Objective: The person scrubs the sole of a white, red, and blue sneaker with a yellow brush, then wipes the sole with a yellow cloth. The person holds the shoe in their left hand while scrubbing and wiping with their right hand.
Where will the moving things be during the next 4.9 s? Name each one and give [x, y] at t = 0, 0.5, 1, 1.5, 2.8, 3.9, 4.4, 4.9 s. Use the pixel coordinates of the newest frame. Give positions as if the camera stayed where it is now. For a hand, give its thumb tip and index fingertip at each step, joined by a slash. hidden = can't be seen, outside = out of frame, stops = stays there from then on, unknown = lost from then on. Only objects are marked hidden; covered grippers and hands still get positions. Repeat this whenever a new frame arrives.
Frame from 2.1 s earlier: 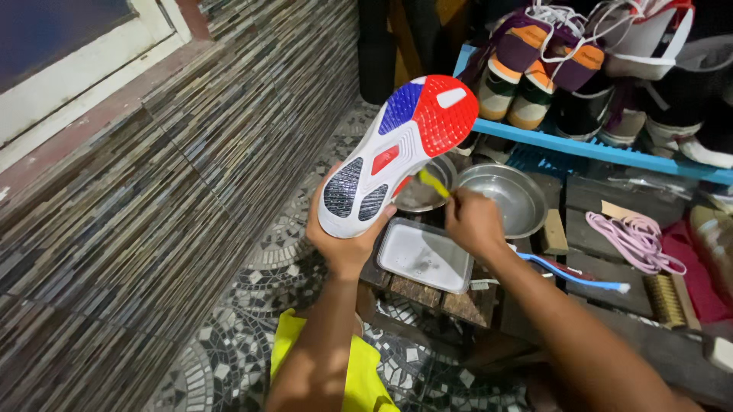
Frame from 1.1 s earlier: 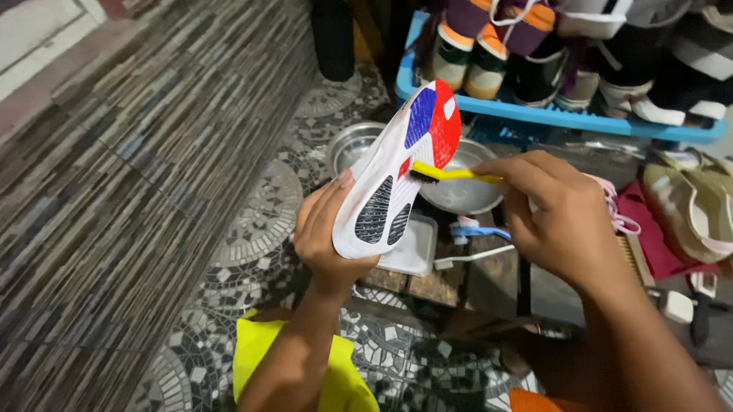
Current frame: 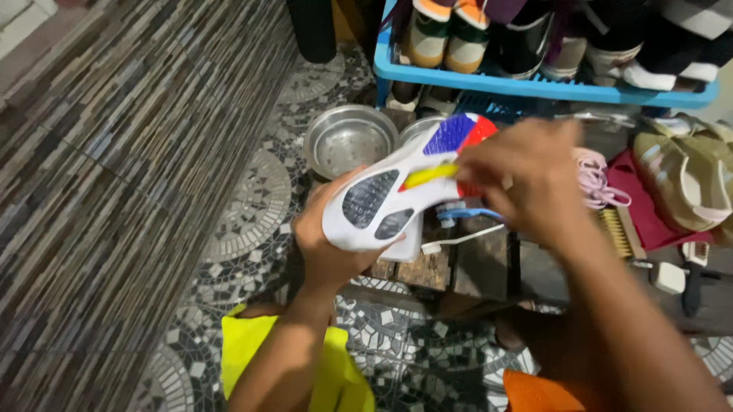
white, red and blue sneaker: [409, 183] [415, 184] [413, 182] [409, 177] [408, 171] [418, 186] [420, 196] [416, 183]
yellow brush: [455, 171] [456, 178] [454, 173] [442, 172] [467, 162] [474, 169] [450, 177] [474, 175]
left hand: [404, 232]/[359, 176] [405, 231]/[365, 181] [405, 234]/[363, 172] [402, 225]/[361, 176] [386, 214]/[355, 178] [405, 233]/[371, 180] [406, 235]/[381, 183] [405, 224]/[374, 179]
right hand: [470, 156]/[461, 164] [461, 176]/[452, 174] [462, 170]/[455, 168] [454, 167]/[447, 167] [481, 157]/[477, 155] [478, 160]/[485, 160] [461, 162]/[459, 168] [494, 163]/[481, 167]

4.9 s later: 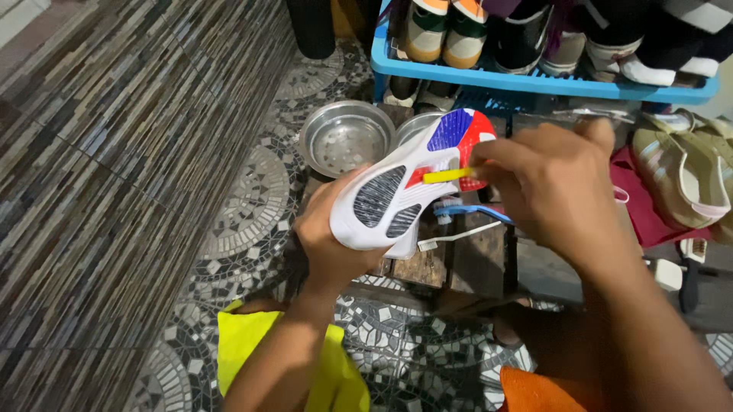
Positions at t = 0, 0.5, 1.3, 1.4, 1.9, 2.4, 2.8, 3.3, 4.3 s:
white, red and blue sneaker: [410, 180] [416, 173] [394, 155] [395, 155] [400, 157] [399, 156] [395, 156] [398, 156] [415, 165]
yellow brush: [470, 172] [453, 179] [459, 194] [460, 192] [431, 209] [424, 224] [443, 202] [435, 212] [446, 207]
left hand: [400, 221]/[368, 175] [402, 216]/[366, 174] [397, 203]/[342, 166] [397, 202]/[341, 166] [392, 205]/[347, 169] [385, 203]/[351, 173] [390, 204]/[344, 171] [395, 199]/[345, 169] [407, 221]/[361, 168]
right hand: [490, 160]/[477, 164] [483, 178]/[475, 176] [477, 242]/[446, 217] [477, 244]/[442, 204] [427, 235]/[425, 209] [415, 241]/[416, 222] [445, 209]/[432, 199] [452, 228]/[427, 225] [433, 218]/[433, 201]

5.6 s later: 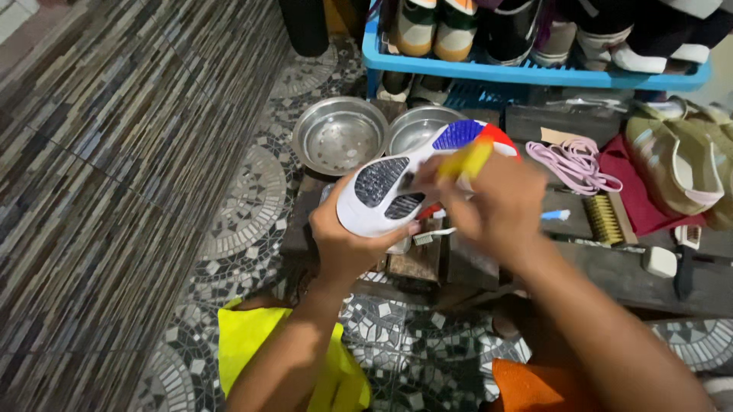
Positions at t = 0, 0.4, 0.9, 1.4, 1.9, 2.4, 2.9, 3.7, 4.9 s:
white, red and blue sneaker: [415, 172] [408, 180] [419, 181] [411, 166] [382, 145] [381, 147] [403, 156] [419, 168] [418, 172]
yellow brush: [454, 165] [463, 152] [490, 127] [495, 170] [472, 189] [459, 170] [472, 158] [462, 164] [451, 164]
left hand: [421, 226]/[374, 171] [426, 227]/[381, 171] [432, 229]/[383, 169] [408, 216]/[369, 171] [390, 201]/[324, 161] [377, 199]/[324, 161] [397, 205]/[344, 166] [424, 229]/[369, 167] [420, 227]/[371, 166]
right hand: [439, 174]/[431, 174] [437, 167]/[437, 167] [447, 141]/[462, 146] [461, 159]/[457, 156] [459, 262]/[432, 147] [474, 199]/[447, 161] [472, 157]/[476, 150] [463, 160]/[460, 159] [460, 160]/[455, 167]

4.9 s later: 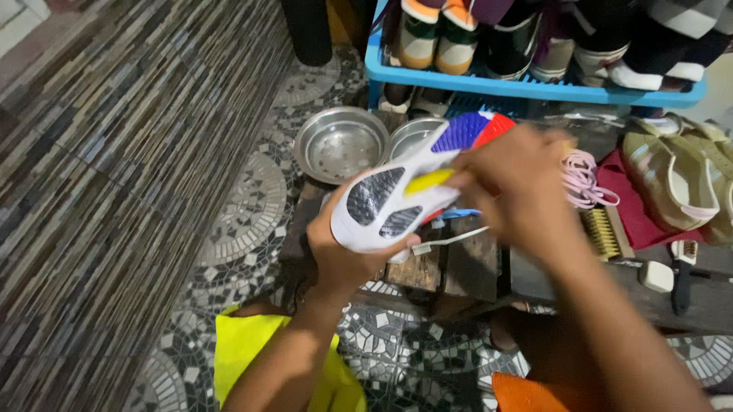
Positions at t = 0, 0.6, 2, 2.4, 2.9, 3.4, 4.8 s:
white, red and blue sneaker: [417, 181] [425, 199] [412, 181] [409, 174] [408, 175] [406, 168] [415, 172]
yellow brush: [450, 174] [456, 178] [457, 181] [473, 157] [459, 175] [485, 145] [488, 154]
left hand: [418, 236]/[371, 175] [415, 247]/[384, 181] [405, 228]/[362, 175] [402, 222]/[358, 175] [406, 223]/[356, 175] [403, 219]/[352, 172] [398, 226]/[355, 175]
right hand: [458, 170]/[454, 177] [465, 166]/[464, 171] [466, 179]/[464, 177] [482, 147]/[481, 150] [461, 166]/[466, 168] [493, 139]/[494, 142] [496, 150]/[499, 144]

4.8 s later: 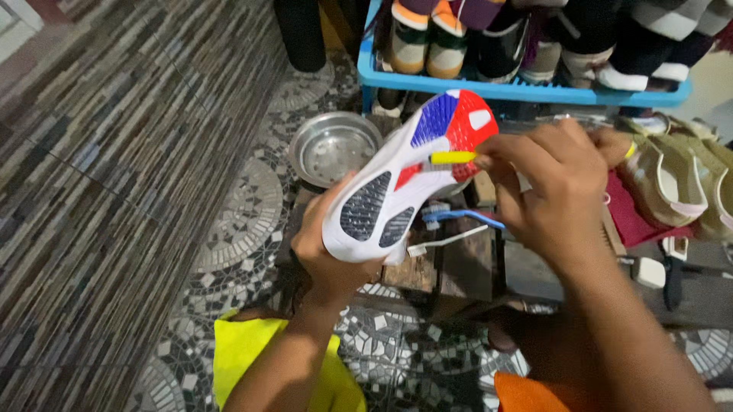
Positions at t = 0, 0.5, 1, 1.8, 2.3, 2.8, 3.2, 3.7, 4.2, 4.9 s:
white, red and blue sneaker: [408, 175] [418, 186] [429, 186] [416, 180] [403, 177] [406, 180] [406, 180] [413, 187] [428, 209] [430, 219]
yellow brush: [479, 157] [468, 170] [452, 186] [481, 165] [457, 179] [444, 193] [463, 181] [474, 168] [478, 187] [468, 190]
left hand: [392, 229]/[349, 179] [418, 243]/[367, 183] [421, 248]/[371, 182] [393, 223]/[358, 184] [401, 237]/[355, 197] [386, 222]/[357, 186] [403, 227]/[355, 177] [404, 234]/[369, 178] [406, 249]/[382, 188] [402, 254]/[388, 192]
right hand: [486, 152]/[490, 146] [465, 162]/[472, 161] [466, 176]/[458, 189] [479, 159]/[492, 155] [482, 186]/[464, 181] [449, 186]/[447, 188] [460, 179]/[468, 170] [475, 161]/[481, 163] [489, 176]/[485, 176] [483, 177]/[477, 184]

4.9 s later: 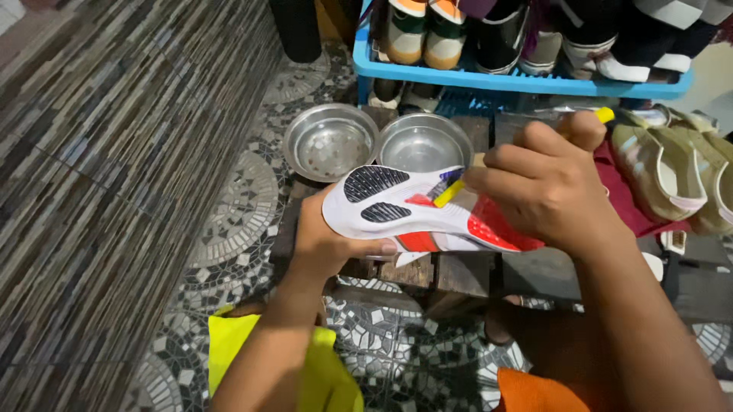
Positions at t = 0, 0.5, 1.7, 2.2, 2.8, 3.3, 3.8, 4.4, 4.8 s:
white, red and blue sneaker: [425, 212] [443, 234] [414, 179] [408, 170] [404, 166] [402, 168] [412, 193] [445, 255] [450, 260]
yellow brush: [464, 182] [454, 196] [462, 183] [460, 177] [443, 194] [433, 187] [502, 162] [486, 197] [513, 172]
left hand: [396, 249]/[381, 184] [401, 267]/[402, 199] [407, 243]/[367, 188] [400, 223]/[364, 186] [403, 236]/[362, 187] [403, 240]/[364, 186] [378, 234]/[357, 180] [398, 283]/[405, 205] [388, 288]/[406, 216]
right hand: [479, 169]/[473, 176] [459, 194]/[463, 192] [515, 209]/[483, 206] [479, 177]/[473, 177] [454, 205]/[451, 202] [457, 203]/[448, 201] [508, 179]/[492, 143] [442, 210]/[459, 206] [530, 173]/[512, 155]

